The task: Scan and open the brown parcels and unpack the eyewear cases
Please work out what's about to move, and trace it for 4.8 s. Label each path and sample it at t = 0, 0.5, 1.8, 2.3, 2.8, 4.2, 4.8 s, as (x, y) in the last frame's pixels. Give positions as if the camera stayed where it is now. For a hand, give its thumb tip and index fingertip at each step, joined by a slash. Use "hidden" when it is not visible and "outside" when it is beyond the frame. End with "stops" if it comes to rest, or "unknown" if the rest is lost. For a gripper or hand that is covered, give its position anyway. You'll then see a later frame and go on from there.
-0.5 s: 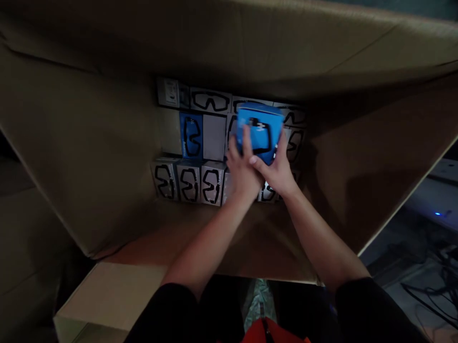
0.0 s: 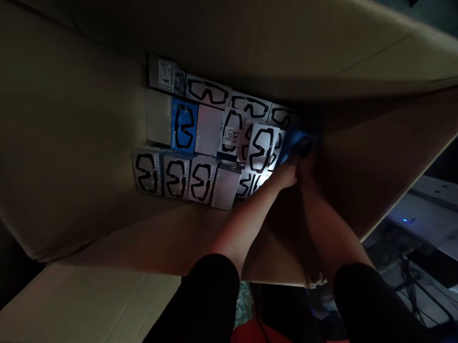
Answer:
blue eyewear box: (299, 148) (288, 155) stops
pale pink eyewear box: (261, 148) (256, 144) (245, 144) stops
white eyewear box: (276, 151) (277, 144) (273, 144) (261, 152) stops
plain-sided pale eyewear box: (226, 187) (226, 187) (230, 191) (244, 97) (250, 103) (244, 95) (256, 102)
left hand: (297, 171)/(305, 154) (207, 195)/(208, 186) (254, 195)/(254, 170) (243, 108)/(228, 98) (208, 131)/(207, 121) (224, 100)/(217, 66) (227, 109)/(229, 86)
right hand: (295, 148)/(308, 142) (250, 139)/(274, 125) (262, 144)/(270, 133) (248, 126)/(248, 93) (249, 97)/(257, 93) (248, 122)/(252, 97) (250, 120)/(244, 101)

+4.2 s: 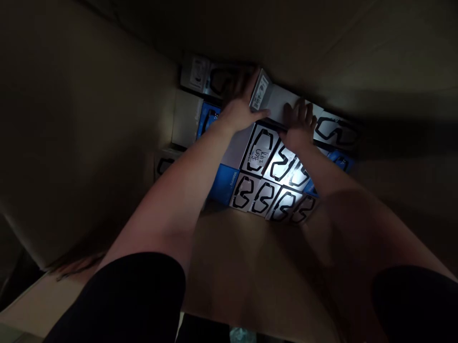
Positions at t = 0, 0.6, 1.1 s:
plain-sided pale eyewear box: (281, 102) (291, 110) (284, 108)
left hand: (260, 107)/(258, 69) (259, 116)/(265, 91) (267, 153)/(263, 129)
right hand: (279, 131)/(288, 104) (281, 129)/(277, 107) (287, 139)/(301, 120)

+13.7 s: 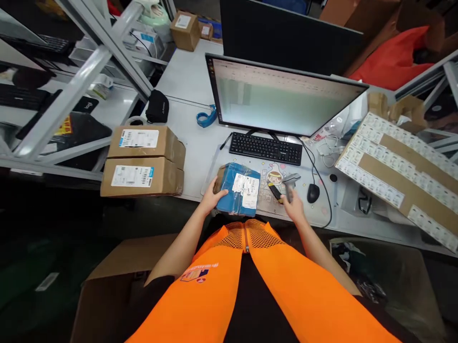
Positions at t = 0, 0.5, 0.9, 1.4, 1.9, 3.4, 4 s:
blue and brown parcel: (238, 190) (235, 184) (235, 184) (235, 185) (234, 184) (234, 154) (224, 191)
grey barcode scanner: (290, 184) (289, 183) (280, 185) (283, 180) (287, 183) stops
left hand: (226, 188)/(217, 175) (230, 185)/(215, 170) (230, 185)/(215, 171) (230, 185)/(213, 172) (227, 185)/(211, 171) (226, 190)/(220, 173) (209, 192)/(214, 181)
right hand: (279, 196)/(286, 187) (286, 193)/(296, 182) (282, 195)/(279, 193) (282, 188)/(286, 181) (289, 169)/(293, 163) (237, 193)/(229, 189) (264, 193)/(260, 184)

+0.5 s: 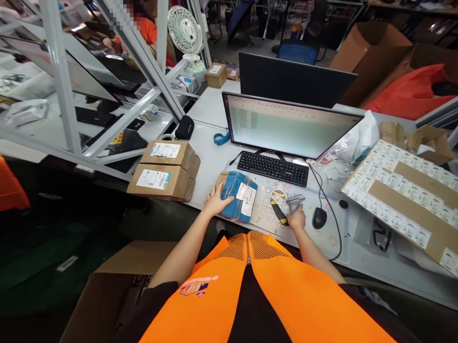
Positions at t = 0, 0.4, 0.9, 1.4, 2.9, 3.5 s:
blue and brown parcel: (238, 197) (238, 197) (237, 198) (236, 197) (240, 169) (227, 203)
grey barcode scanner: (294, 204) (281, 203) (287, 199) (291, 202) stops
left hand: (232, 198)/(221, 182) (232, 198)/(221, 183) (232, 197)/(219, 183) (230, 197)/(218, 183) (228, 201)/(226, 186) (212, 202)/(220, 193)
right hand: (290, 214)/(302, 204) (283, 214)/(281, 212) (286, 207)/(291, 201) (294, 189)/(299, 184) (239, 206)/(232, 201) (266, 210)/(263, 201)

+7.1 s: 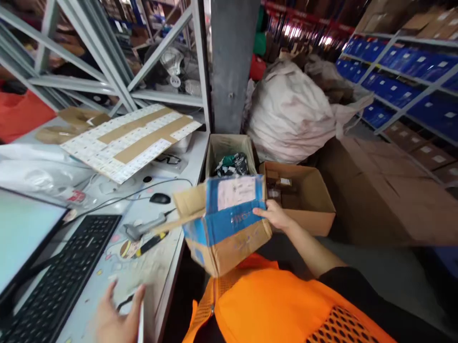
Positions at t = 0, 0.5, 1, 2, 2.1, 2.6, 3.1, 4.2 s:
grey barcode scanner: (142, 229) (142, 229) (142, 229) (134, 237) (129, 250) (136, 243) (145, 229) (116, 256)
white eyewear box with goggle print: (130, 305) hidden hidden (109, 342) outside outside outside outside

